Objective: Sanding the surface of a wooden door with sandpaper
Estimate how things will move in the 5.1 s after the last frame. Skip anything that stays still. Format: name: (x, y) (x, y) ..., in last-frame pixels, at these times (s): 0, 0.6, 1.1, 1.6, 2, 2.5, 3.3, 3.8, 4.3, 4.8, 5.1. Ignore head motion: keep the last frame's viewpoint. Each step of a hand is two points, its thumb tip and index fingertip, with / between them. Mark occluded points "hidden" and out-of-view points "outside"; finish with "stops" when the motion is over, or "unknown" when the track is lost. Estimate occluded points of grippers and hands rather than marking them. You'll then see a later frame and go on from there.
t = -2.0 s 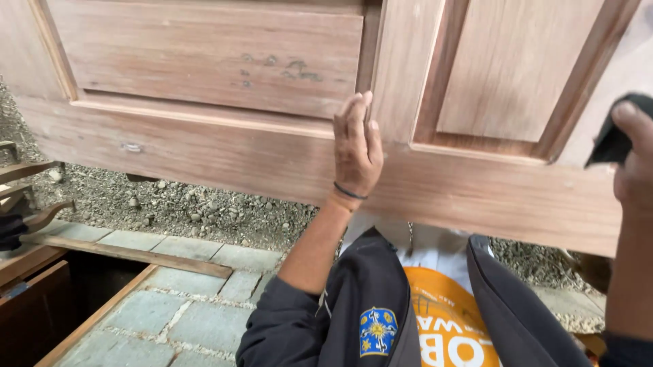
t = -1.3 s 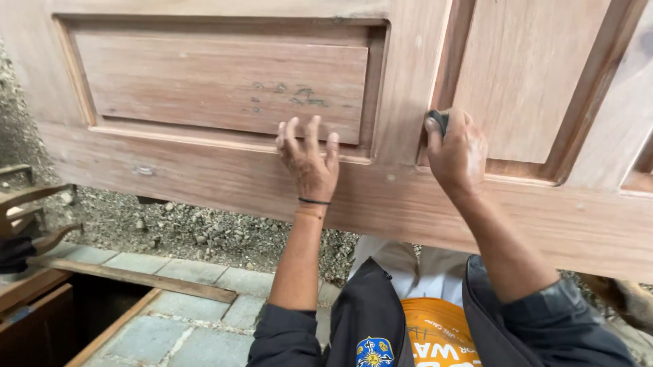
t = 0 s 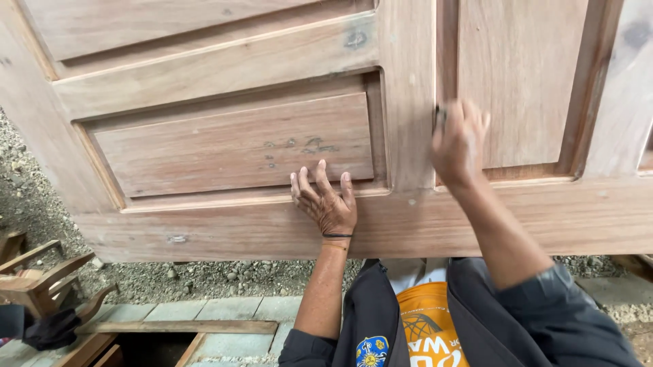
folded dark sandpaper: (440, 114) (442, 121) (438, 179) (479, 184) (467, 187) (440, 190) (441, 190) (442, 182) (440, 185) (439, 189) (497, 198)
left hand: (345, 175)/(321, 164) (345, 176)/(322, 165) (344, 178)/(320, 168) (357, 197)/(328, 191) (358, 198)/(332, 194) (356, 196)/(332, 194) (357, 201)/(335, 201) stops
right hand: (450, 114)/(442, 114) (460, 127)/(449, 129) (446, 175)/(452, 176) (488, 178)/(493, 187) (472, 180)/(480, 186) (452, 181)/(452, 186) (453, 184)/(445, 187) (444, 179)/(454, 179) (442, 179)/(447, 181) (444, 180)/(448, 187) (500, 189)/(496, 196)

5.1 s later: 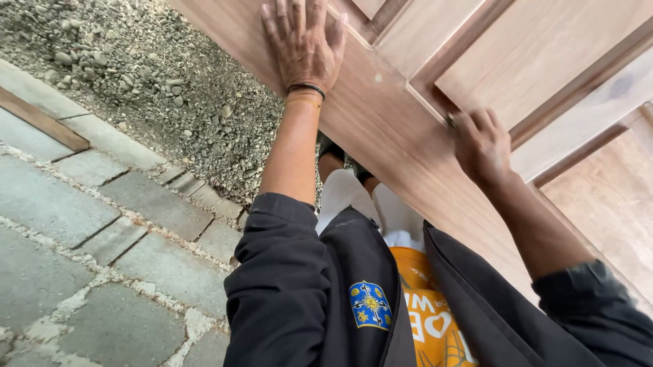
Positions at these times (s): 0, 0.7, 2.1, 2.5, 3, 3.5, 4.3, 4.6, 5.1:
folded dark sandpaper: (452, 121) (427, 101) (477, 134) (476, 152) (472, 140) (444, 155) (466, 146) (467, 154) (472, 162)
left hand: (344, 17)/outside (342, 17)/outside (437, 82)/(416, 46) (459, 147)/(461, 134) (461, 134)/(459, 126) (440, 127)/(443, 123) (456, 139)/(458, 115) (461, 153)/(470, 130) (458, 159)/(453, 151)
right hand: (462, 114)/(453, 119) (444, 95)/(435, 95) (463, 131)/(473, 129) (483, 133)/(479, 135) (458, 154)/(477, 129) (461, 171)/(456, 157) (477, 147)/(463, 146) (483, 139)/(459, 138) (487, 145)/(466, 151)

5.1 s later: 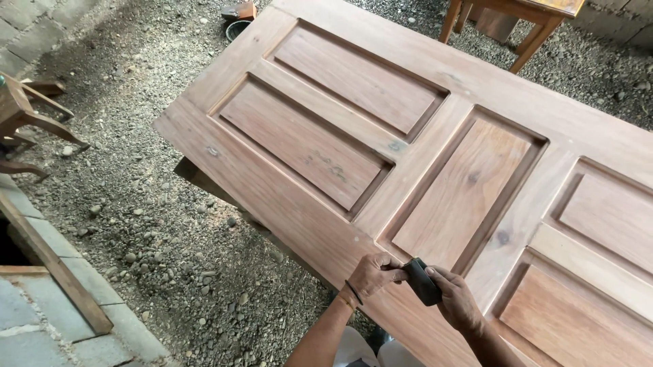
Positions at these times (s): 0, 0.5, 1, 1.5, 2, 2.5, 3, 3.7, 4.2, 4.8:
folded dark sandpaper: (421, 280) (415, 280) (414, 287) (420, 283) (413, 269) (415, 271) (412, 265) (405, 264) (420, 271) (386, 245)
left hand: (408, 275)/(405, 271) (403, 274)/(399, 272) (402, 282)/(395, 278) (405, 279)/(398, 276) (395, 265)/(393, 241) (367, 244)/(363, 228) stops
right hand: (427, 269)/(418, 276) (419, 286)/(408, 275) (417, 279)/(415, 281) (425, 280)/(409, 274) (414, 275)/(404, 265) (430, 284)/(414, 269) (421, 278)/(413, 265) (417, 279)/(408, 264) (431, 283)/(420, 270) (400, 257)/(391, 248)

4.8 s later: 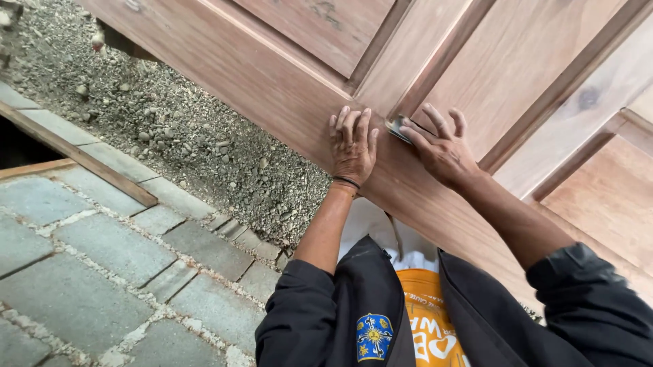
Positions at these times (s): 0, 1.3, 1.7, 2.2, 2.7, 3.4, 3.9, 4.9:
folded dark sandpaper: (400, 128) (446, 164) (439, 155) (438, 157) (444, 162) (412, 139) (460, 171) (412, 110)
right hand: (418, 144)/(407, 132) (462, 176)/(444, 162) (450, 173)/(440, 156) (458, 166)/(439, 155) (461, 170)/(442, 158) (426, 152)/(415, 139) (475, 177)/(458, 168) (425, 120)/(418, 119)

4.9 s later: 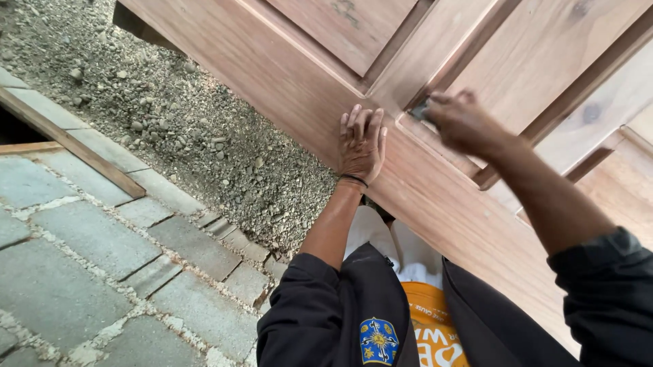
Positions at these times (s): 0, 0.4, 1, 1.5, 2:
folded dark sandpaper: (420, 110) (401, 135) (427, 108) (426, 105) (432, 133)
left hand: (386, 129)/(379, 110) (419, 130)/(415, 130) (409, 109)/(419, 113) (419, 111)/(418, 112) (432, 127)/(423, 132)
right hand: (433, 121)/(425, 119) (407, 176)/(401, 157) (520, 172)/(523, 155) stops

